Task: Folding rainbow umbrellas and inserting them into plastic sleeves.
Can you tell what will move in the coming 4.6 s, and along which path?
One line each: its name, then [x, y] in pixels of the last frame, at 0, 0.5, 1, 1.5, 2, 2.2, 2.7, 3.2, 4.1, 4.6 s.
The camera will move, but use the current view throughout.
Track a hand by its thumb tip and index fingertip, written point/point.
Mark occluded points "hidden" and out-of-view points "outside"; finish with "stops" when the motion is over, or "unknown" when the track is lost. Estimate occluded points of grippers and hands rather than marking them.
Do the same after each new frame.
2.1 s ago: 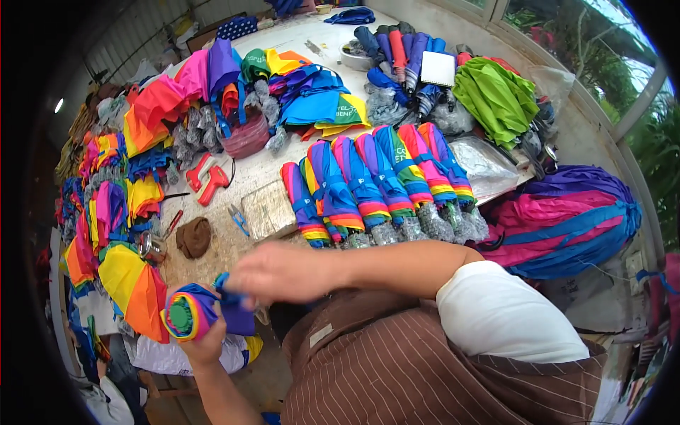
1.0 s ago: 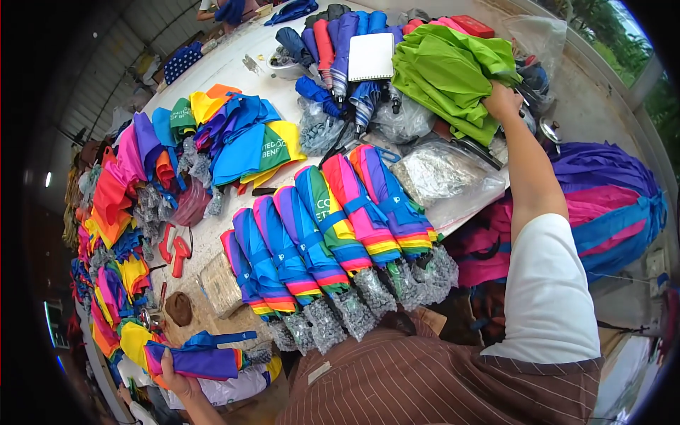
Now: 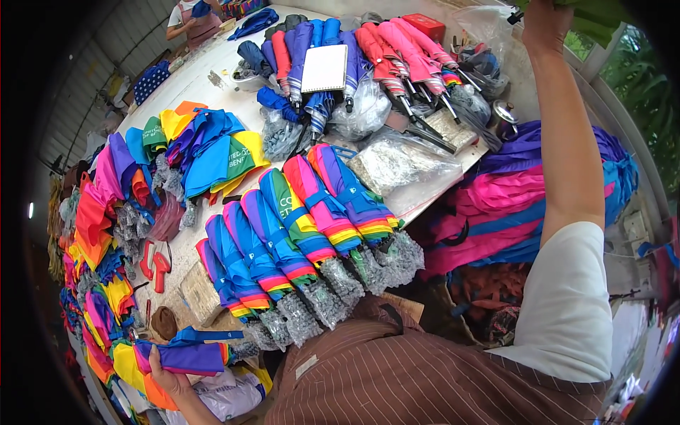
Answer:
rainbow folding umbrella with blue strap: [188, 357] [185, 357] [184, 362] [187, 386] [171, 416] outside [194, 399] outside [205, 412] [209, 411]
lime green umbrella: [582, 13] [535, 6] [500, 3] [409, 36] [395, 71] stops
left hand: [153, 347]/[153, 340] [150, 348]/[150, 340] [146, 353]/[148, 345] [169, 385]/[154, 369] outside/[135, 394] outside/[133, 392] [164, 411]/[149, 383] [169, 422]/[153, 415] [161, 416]/[162, 406] [182, 399]/[185, 395]
right hand: outside outside outside [329, 56]/[338, 31] outside/[196, 409] outside/[208, 417] [218, 411]/[200, 381] [199, 415]/[185, 397] [199, 392]/[193, 387] [211, 406]/[202, 405]

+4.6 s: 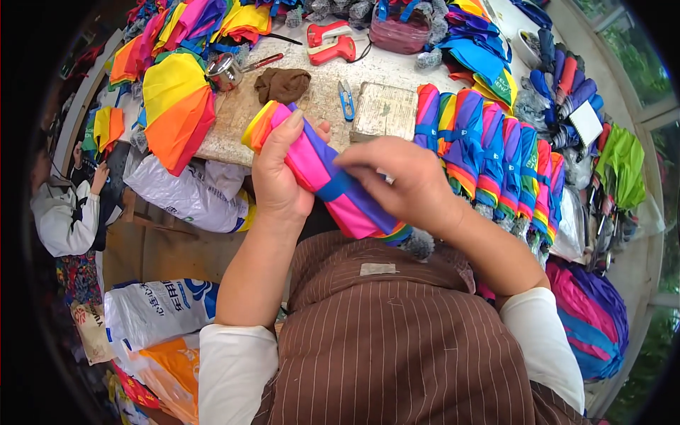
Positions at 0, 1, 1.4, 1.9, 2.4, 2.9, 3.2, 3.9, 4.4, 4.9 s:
rainbow folding umbrella with blue strap: [327, 178] [438, 96] [436, 94] [411, 125] [433, 142] [434, 148] [432, 149] hidden hidden hidden
rainbow folding umbrella with blue strap: [178, 109] [178, 109] [178, 109] [178, 109] [178, 109] [159, 137] [112, 155] [395, 140] [421, 99] [300, 45]
left hand: [292, 121]/[300, 121] [364, 64]/[376, 66] [354, 95]/[367, 95] [315, 150]/[327, 150] [202, 161]/[176, 145] [142, 140]/[139, 135] [69, 148]/[72, 135] [426, 207]/[409, 129] [372, 215]/[407, 211] [322, 176]/[300, 141]
right hand: [354, 173]/[347, 160] [433, 110]/[438, 100] [432, 107]/[437, 103] [408, 128]/[413, 127] [422, 154]/[427, 135] [420, 158]/[424, 140] [412, 167]/[416, 141] [420, 116]/[402, 103] [389, 77]/[392, 58] [426, 162]/[406, 138]

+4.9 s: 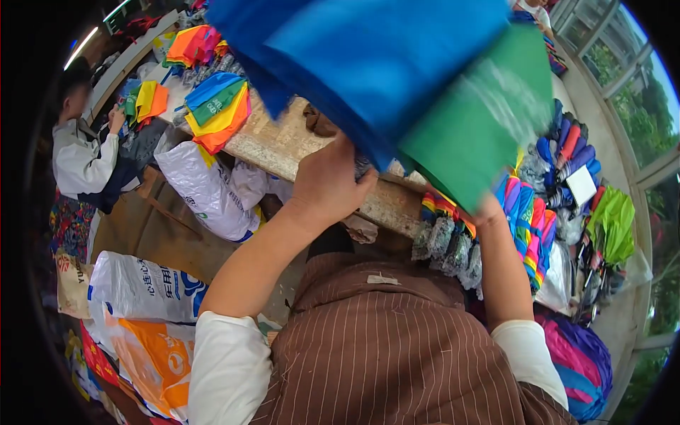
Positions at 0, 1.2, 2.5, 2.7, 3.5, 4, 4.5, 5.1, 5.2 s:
rainbow folding umbrella with blue strap: [388, 74] outside outside [376, 19] [333, 73] [327, 195] [334, 164] [443, 74] [460, 72]
left hand: [373, 173]/[363, 143] [422, 129]/[412, 121] [334, 89]/[294, 58] [324, 98]/[320, 86] [301, 116]/[323, 128] [308, 234]/[310, 207] [274, 225]/[271, 206] [314, 151]/[315, 118] [313, 147]/[313, 114]
right hand: [449, 179]/[434, 162] [489, 18]/[465, 23] [334, 74]/[316, 84] [345, 83]/[327, 104] [454, 177]/[445, 180] [462, 152]/[444, 127] [441, 141]/[434, 136] [442, 140]/[470, 101] [447, 107]/[476, 103]

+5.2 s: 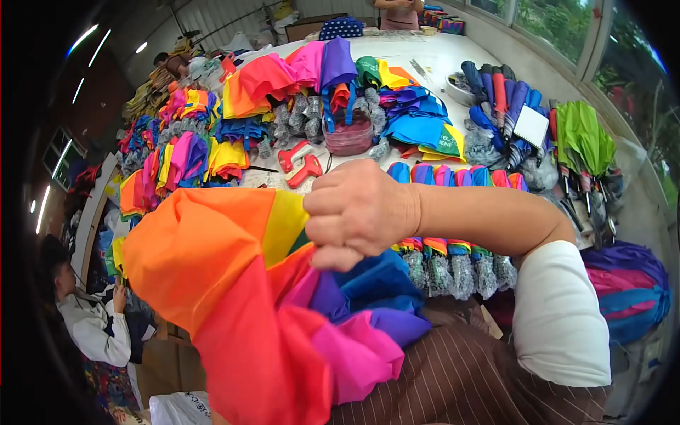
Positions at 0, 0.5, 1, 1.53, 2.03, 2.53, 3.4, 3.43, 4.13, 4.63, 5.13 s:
rainbow folding umbrella with blue strap: [266, 292] [300, 256] [305, 209] [302, 215] [257, 252] [258, 253] [339, 251] [351, 243] [405, 271] [415, 243] [373, 280]
left hand: [267, 289]/[252, 265] [296, 275]/[278, 251] [316, 265]/[329, 261] [207, 328]/[220, 305] [220, 272]/[229, 254] [234, 273]/[240, 262] [256, 309]/[260, 302] [248, 309]/[252, 302] [350, 336]/[336, 320] [315, 375]/[311, 338] [302, 338]/[302, 317]
right hand: [312, 259]/[340, 230] [317, 160]/[334, 200] [337, 267]/[338, 283] [319, 289]/[324, 296] [307, 334]/[328, 342] [346, 240]/[324, 278] [387, 298]/[391, 306] [394, 298]/[398, 306] [451, 310]/[443, 281] [439, 266]/[423, 243] [427, 259]/[424, 239]

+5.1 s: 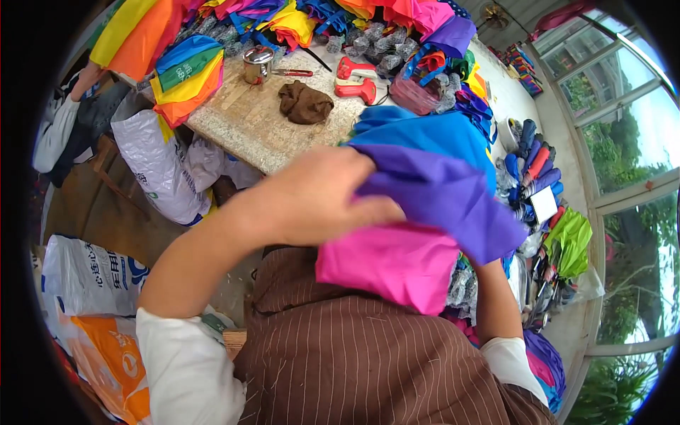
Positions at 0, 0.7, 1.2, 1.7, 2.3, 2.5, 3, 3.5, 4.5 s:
rainbow folding umbrella with blue strap: [423, 202] [406, 206] [427, 220] [481, 195] [395, 159] [339, 178] [343, 188] [317, 174] [437, 223]
left hand: [400, 212]/[373, 187] [304, 50]/[344, 104] [324, 94]/[350, 139] [361, 99]/[363, 94] [290, 142]/[333, 132] [288, 148]/[325, 136] [274, 149]/[312, 129] [322, 163]/[298, 110] [416, 268]/[427, 177]
right hand: [445, 219]/[452, 201] [456, 216]/[455, 200] [468, 235]/[470, 221] [463, 216]/[460, 199] [373, 251]/[368, 262] [350, 277]/[339, 286] [370, 284]/[364, 267] [403, 224]/[411, 207] [497, 182]/[476, 131]

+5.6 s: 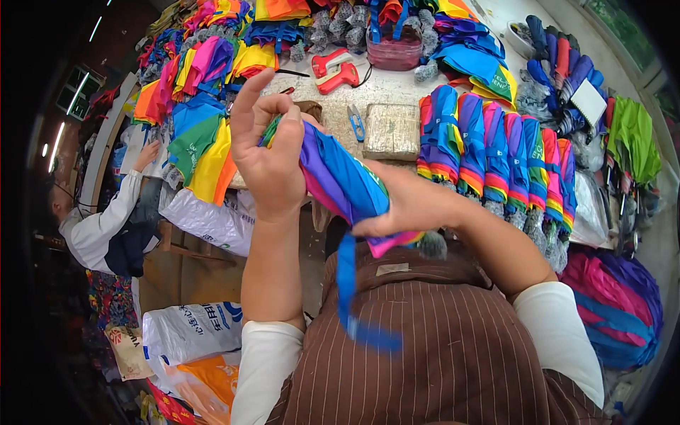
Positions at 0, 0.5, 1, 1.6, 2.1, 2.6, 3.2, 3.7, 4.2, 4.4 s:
rainbow folding umbrella with blue strap: [340, 183] [323, 197] [325, 206] [326, 197] [315, 173] [307, 198] [333, 256] [340, 265] [351, 254] [344, 240]
left hand: [291, 114]/[262, 74] [292, 159]/[280, 124] [315, 203]/[304, 171] [319, 197]/[313, 177] [311, 188]/[307, 167] [298, 191]/[292, 173] [336, 257]/[331, 230] [345, 271]/[341, 244] [360, 266]/[359, 237] [346, 255]/[346, 229]
right hand: [361, 242]/[346, 186] [359, 237]/[349, 179] [345, 199]/[347, 184] [389, 66]/[392, 60] [394, 52]/[392, 48] [367, 82]/[372, 76] [365, 235]/[365, 225] [375, 245]/[369, 235] [378, 239]/[374, 227] [383, 226]/[396, 200]

